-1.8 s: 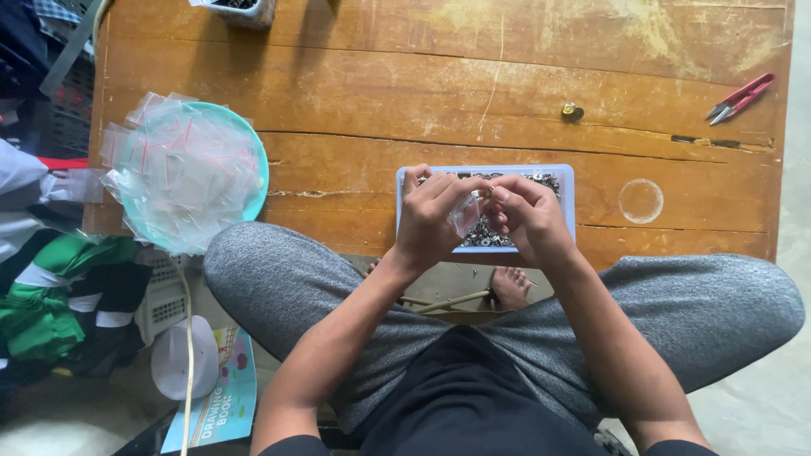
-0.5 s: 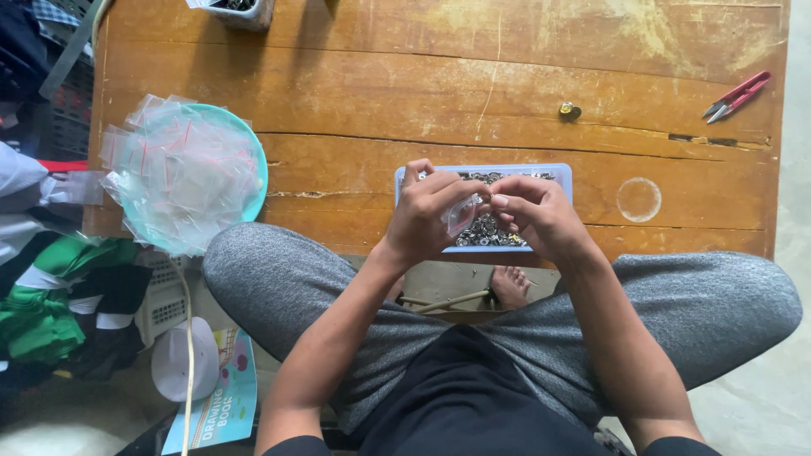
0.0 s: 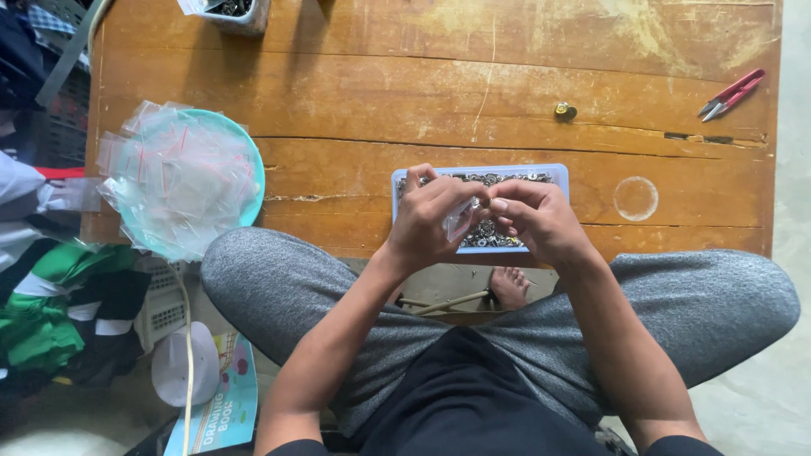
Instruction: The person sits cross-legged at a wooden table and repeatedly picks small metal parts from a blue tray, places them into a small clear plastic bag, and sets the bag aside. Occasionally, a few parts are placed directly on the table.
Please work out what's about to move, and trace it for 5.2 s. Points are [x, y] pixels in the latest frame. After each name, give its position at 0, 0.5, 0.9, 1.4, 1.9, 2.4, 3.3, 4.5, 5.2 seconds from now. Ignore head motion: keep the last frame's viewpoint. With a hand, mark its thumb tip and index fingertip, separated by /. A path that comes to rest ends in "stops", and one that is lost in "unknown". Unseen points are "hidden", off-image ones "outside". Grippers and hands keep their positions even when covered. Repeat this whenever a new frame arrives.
small clear plastic bag: [460, 218] [457, 221] [460, 227] [467, 233] [471, 234] [466, 217] [465, 212] [458, 196] [472, 182]
left hand: [490, 208]/[493, 190] [484, 210]/[490, 196] [481, 208]/[489, 200] [482, 215]/[495, 205] [479, 209]/[496, 197] [472, 202]/[492, 192] [487, 222]/[467, 209] [483, 214]/[468, 179] [490, 193]/[490, 148]
right hand: [495, 204]/[484, 202] [492, 205]/[484, 198] [491, 206]/[483, 200] [485, 213]/[482, 211] [490, 212]/[484, 208] [490, 196]/[486, 191] [506, 184]/[498, 172] [519, 176]/[511, 161] [532, 194]/[520, 195]

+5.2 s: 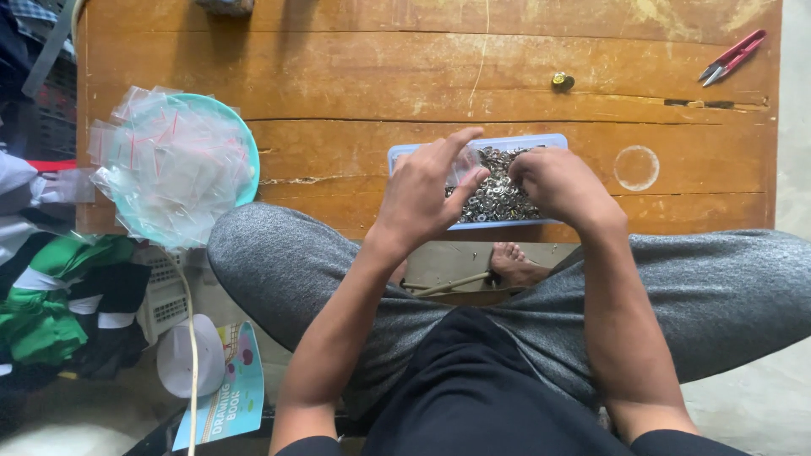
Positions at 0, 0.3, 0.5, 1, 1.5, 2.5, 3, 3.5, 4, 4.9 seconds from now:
small clear plastic bag: [464, 166] [468, 182] [466, 188] [458, 185] [443, 176] [437, 164] [443, 169] stops
dark round metal button: hidden hidden hidden [511, 165] [573, 97] [560, 94] stops
left hand: [482, 176]/[481, 130] [479, 193]/[474, 167] [481, 195]/[472, 176] [473, 190]/[462, 182] [452, 197]/[441, 171] [458, 179]/[433, 143] [458, 187]/[438, 158] stops
right hand: [526, 176]/[514, 178] [532, 163]/[521, 162] [516, 172]/[509, 164] [513, 166]/[502, 156] [578, 97]/[584, 83] [508, 159]/[506, 153] [491, 179]/[491, 171] [489, 186]/[499, 181] [493, 178]/[491, 160] [524, 159]/[499, 154]

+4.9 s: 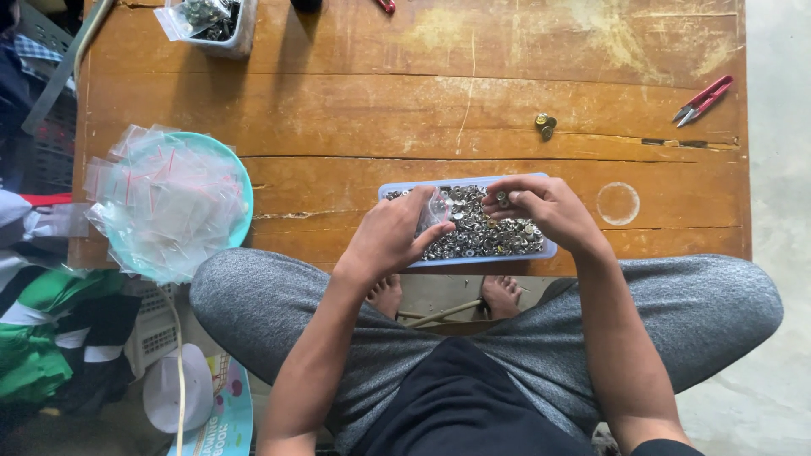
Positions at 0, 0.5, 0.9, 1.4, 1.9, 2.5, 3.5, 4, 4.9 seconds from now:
small clear plastic bag: [436, 210] [434, 210] [432, 208] [435, 209] [436, 210] [438, 212] [436, 218] [434, 219] [448, 239]
left hand: [447, 228]/[433, 194] [446, 228]/[433, 194] [446, 224]/[433, 193] [446, 227]/[432, 194] [446, 226]/[433, 193] [444, 227]/[433, 194] [471, 223]/[455, 212] [460, 206]/[444, 216] [466, 218]/[457, 225]
right hand: [511, 196]/[488, 190] [495, 200]/[489, 194] [480, 223]/[478, 212] [501, 204]/[494, 196] [500, 198]/[494, 185] [503, 199]/[492, 186] [487, 198]/[475, 186] [468, 208]/[459, 191] [471, 212]/[459, 208]

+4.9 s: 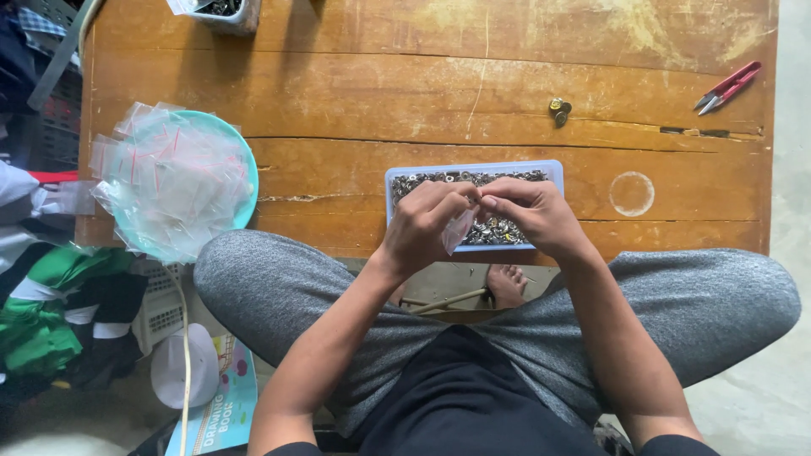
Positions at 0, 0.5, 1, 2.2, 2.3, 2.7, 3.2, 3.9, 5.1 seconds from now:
small clear plastic bag: [459, 228] [458, 230] [460, 228] [461, 223] [460, 223] [458, 219] [456, 210] [457, 213] [455, 200]
left hand: [478, 207]/[468, 214] [475, 209]/[461, 218] [471, 201]/[460, 212] [472, 199]/[465, 205] [471, 199]/[462, 205] [474, 204]/[462, 207] [465, 206]/[461, 200] [477, 235]/[460, 205] [482, 216]/[469, 182]
right hand: [483, 201]/[471, 196] [479, 202]/[468, 201] [467, 203]/[460, 197] [477, 196]/[473, 185] [479, 196]/[472, 184] [481, 199]/[470, 188] [492, 201]/[480, 192] [489, 202]/[482, 191] [509, 208]/[505, 203]

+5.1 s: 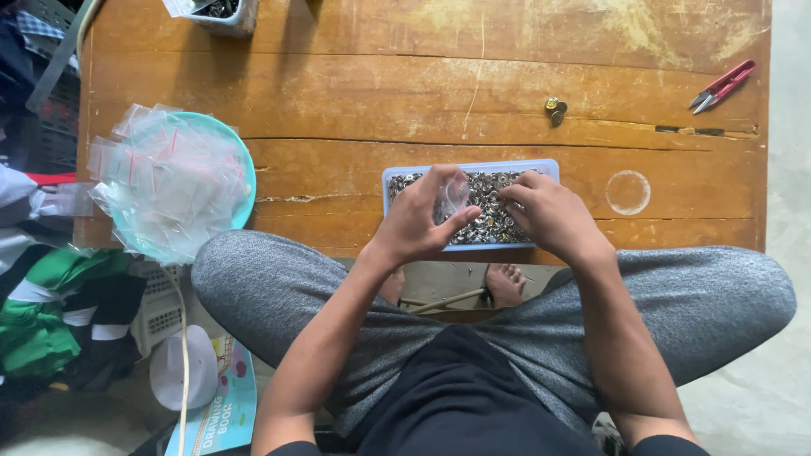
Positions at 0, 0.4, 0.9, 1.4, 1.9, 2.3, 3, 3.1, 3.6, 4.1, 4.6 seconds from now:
small clear plastic bag: [452, 198] [455, 194] [451, 194] [448, 195] [446, 192] [441, 191] [445, 192] [446, 191] [448, 190] [438, 188] [413, 178]
small bronze metal part: hidden hidden hidden hidden hidden hidden hidden [499, 204] [568, 124] [560, 127] [560, 127]
left hand: [480, 214]/[467, 180] [472, 213]/[466, 169] [476, 214]/[461, 183] [475, 213]/[460, 184] [477, 207]/[459, 179] [469, 207]/[452, 181] [473, 208]/[456, 179] [474, 208]/[455, 179] [476, 206]/[457, 179] [469, 198]/[447, 173] [449, 183]/[425, 166]
right hand: [507, 206]/[503, 201] [512, 204]/[510, 194] [577, 127]/[584, 122] [574, 126]/[569, 120] [518, 193]/[506, 193] [492, 230]/[491, 224] [493, 226]/[494, 220] [504, 210]/[498, 202] [570, 130]/[573, 126] [575, 134]/[575, 122] [473, 213]/[471, 203]

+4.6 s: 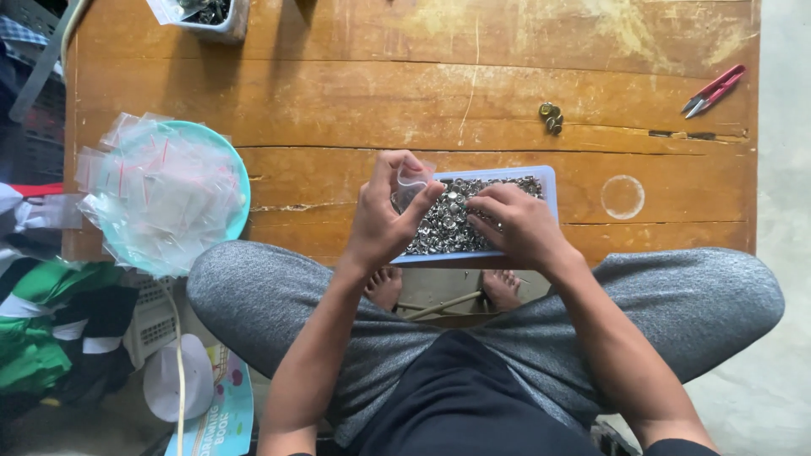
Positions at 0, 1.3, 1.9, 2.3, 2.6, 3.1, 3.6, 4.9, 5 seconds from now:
small clear plastic bag: [412, 184] [422, 191] [426, 199] [423, 188] [388, 178] [443, 212] [444, 214] [449, 222] [450, 221]
tiny green part: hidden hidden [592, 170] [574, 190] stops
small gold metal part: [503, 243] [503, 243] [503, 243] [503, 243] [503, 243] hidden hidden [574, 175] [589, 170]
left hand: [448, 189]/[423, 171] [455, 198]/[432, 179] [462, 211]/[437, 186] [459, 201]/[429, 178] [412, 165]/[409, 161] [468, 235]/[463, 193] [470, 232]/[467, 196] [472, 238]/[471, 209] [472, 238]/[471, 211]
right hand: [471, 216]/[469, 206] [465, 210]/[466, 205] [588, 172]/[591, 170] [575, 189]/[582, 191] [579, 171]/[584, 170] [496, 246]/[494, 232] [492, 244]/[493, 234] [574, 175]/[572, 174] [593, 171]/[587, 169]

